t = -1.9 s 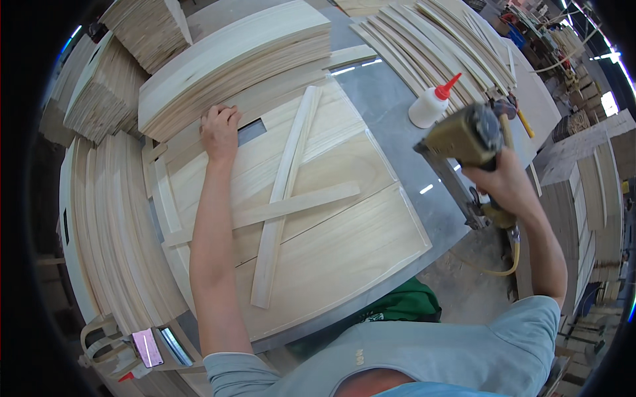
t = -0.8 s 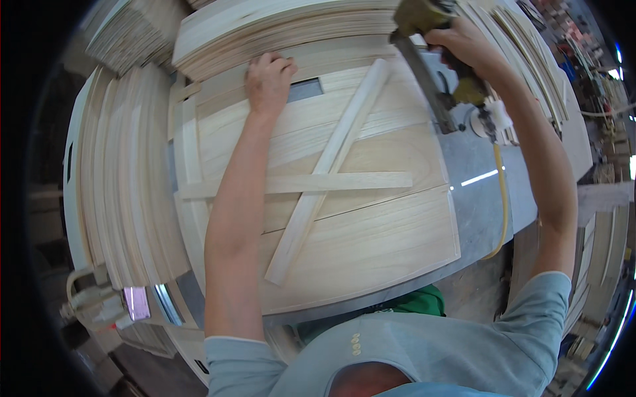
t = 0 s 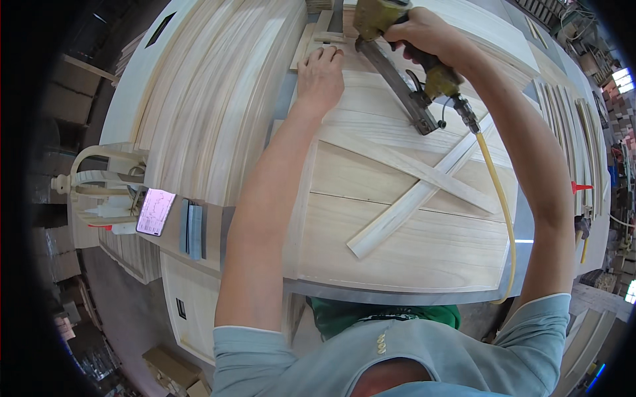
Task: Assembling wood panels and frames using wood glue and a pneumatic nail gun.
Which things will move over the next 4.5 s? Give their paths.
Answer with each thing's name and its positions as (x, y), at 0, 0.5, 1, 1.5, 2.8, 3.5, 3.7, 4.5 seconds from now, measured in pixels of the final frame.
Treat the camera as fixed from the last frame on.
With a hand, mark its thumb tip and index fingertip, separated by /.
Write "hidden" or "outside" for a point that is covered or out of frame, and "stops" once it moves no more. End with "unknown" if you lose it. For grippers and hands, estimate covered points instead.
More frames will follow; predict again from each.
pneumatic nail gun: (399, 52) (454, 67) (509, 96) (564, 244) (530, 268) stops
flat wooden strip: (399, 161) (399, 161) (399, 161) (399, 161) (413, 266) (412, 261) (411, 260) (411, 266)
left hand: (333, 67)/(340, 54) (332, 65)/(339, 52) (328, 64)/(334, 52) (330, 72)/(332, 59) (380, 283)/(393, 272) (375, 279)/(386, 268) (373, 280)/(386, 269) (464, 286)/(479, 277)
right hand: (386, 34)/(394, 40) (439, 47)/(445, 54) (505, 82)/(510, 91) (559, 251)/(561, 244) (514, 279)/(515, 265) (507, 274)/(509, 261) (506, 273)/(508, 261) (495, 276)/(496, 270)

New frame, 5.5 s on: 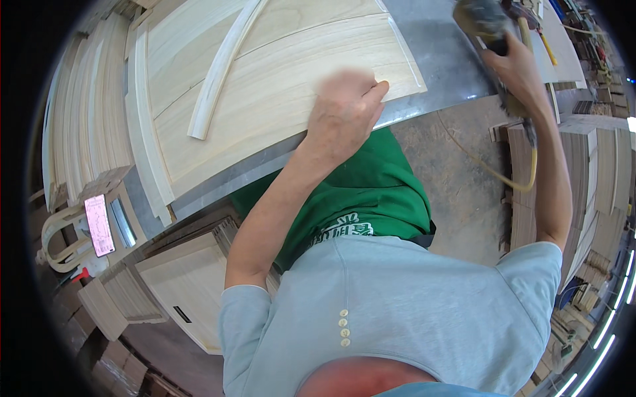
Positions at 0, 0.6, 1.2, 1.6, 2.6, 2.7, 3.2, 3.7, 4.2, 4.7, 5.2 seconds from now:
pneumatic nail gun: (494, 48) (480, 101) (452, 86) (199, 165) (359, 111) (370, 100) (500, 46) (488, 49) (494, 45) stops
flat wooden strip: (293, 126) (295, 126) (274, 124) (241, 145) (256, 140) (254, 140) (293, 129) stops
pale wooden edge strip: (221, 55) (221, 55) (221, 55) (221, 55) (221, 55) (221, 55) (223, 31) (249, 2) (246, 25) outside outside
left hand: (378, 104)/(383, 89) (380, 103)/(387, 86) (228, 169)/(213, 145) (190, 185)/(179, 170) (185, 190)/(176, 174) (184, 191)/(175, 174) (192, 138)/(181, 116) (215, 87)/(204, 67) (224, 73)/(240, 68) (362, 40)/(348, 33) (419, 35)/(410, 33)
right hand: (482, 52)/(490, 42) (477, 116)/(486, 110) (470, 97)/(469, 84) (224, 160)/(241, 133) (380, 131)/(390, 112) (398, 121)/(407, 105) (507, 37)/(503, 42) (501, 46)/(507, 46) (367, 31)/(362, 22) (375, 72)/(368, 49) (432, 58)/(444, 32)

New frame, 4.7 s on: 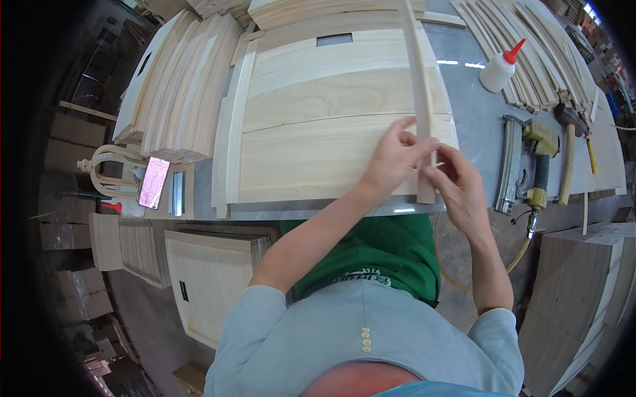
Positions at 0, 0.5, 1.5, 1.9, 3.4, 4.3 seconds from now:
pneumatic nail gun: (533, 157) (533, 157) (533, 157) (533, 157) (533, 157) (491, 42)
pale wooden edge strip: (420, 89) (471, 68) (452, 93) (453, 104) (451, 114) (455, 113)
left hand: (427, 138)/(419, 127) (474, 141)/(468, 137) unknown
right hand: (428, 169)/(429, 147) (479, 164)/(495, 141) (463, 167)/(476, 146) (458, 165)/(471, 143) (547, 163)/(554, 160) (487, 40)/(494, 47)

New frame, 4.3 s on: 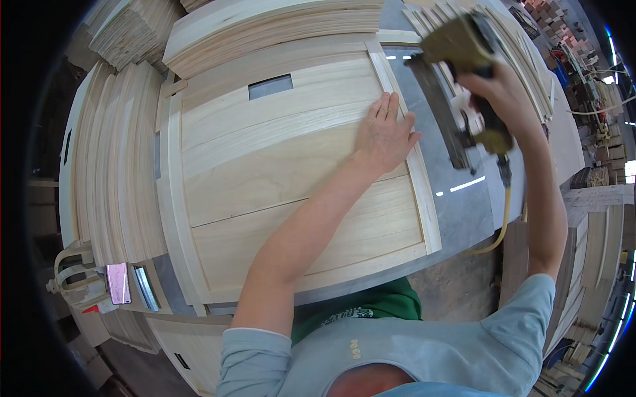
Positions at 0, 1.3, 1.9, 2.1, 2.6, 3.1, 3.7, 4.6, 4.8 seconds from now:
pneumatic nail gun: (463, 81) (492, 145) (491, 265) (487, 264) (476, 261) (475, 257) (447, 109) (432, 97) (443, 117)
pale wooden edge strip: (409, 144) (406, 164) (419, 188) (419, 187) (416, 179) (417, 173) (410, 153) (410, 155) (412, 159)
left hand: (416, 135)/(408, 115) (407, 140)/(406, 124) (415, 245)/(420, 231) (415, 242)/(422, 229) (416, 240)/(420, 228) (417, 241)/(421, 231) (419, 251)/(424, 239) stops
right hand: (461, 82)/(464, 85) (494, 124)/(495, 121) (488, 277)/(492, 268) (483, 279)/(489, 271) (472, 276)/(480, 267) (471, 278)/(479, 270) (441, 99)/(445, 98) (424, 82)/(426, 79) (428, 100)/(435, 100)

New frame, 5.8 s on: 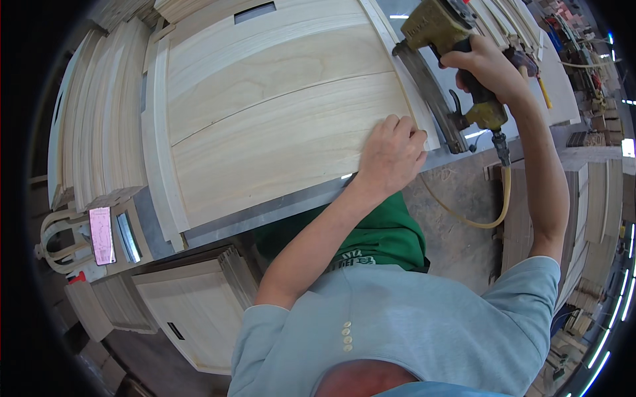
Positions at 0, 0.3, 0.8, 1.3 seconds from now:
pneumatic nail gun: (451, 65) (464, 90) (476, 130) (505, 106)
pale wooden edge strip: (394, 50) (396, 50) (400, 59) (406, 64)
left hand: (419, 153)/(418, 143) (419, 152)/(417, 144) (416, 151)/(415, 137) (373, 168)/(371, 150)
right hand: (444, 59)/(448, 60) (459, 87)/(464, 88) (475, 137)/(483, 133) (510, 96)/(505, 97)

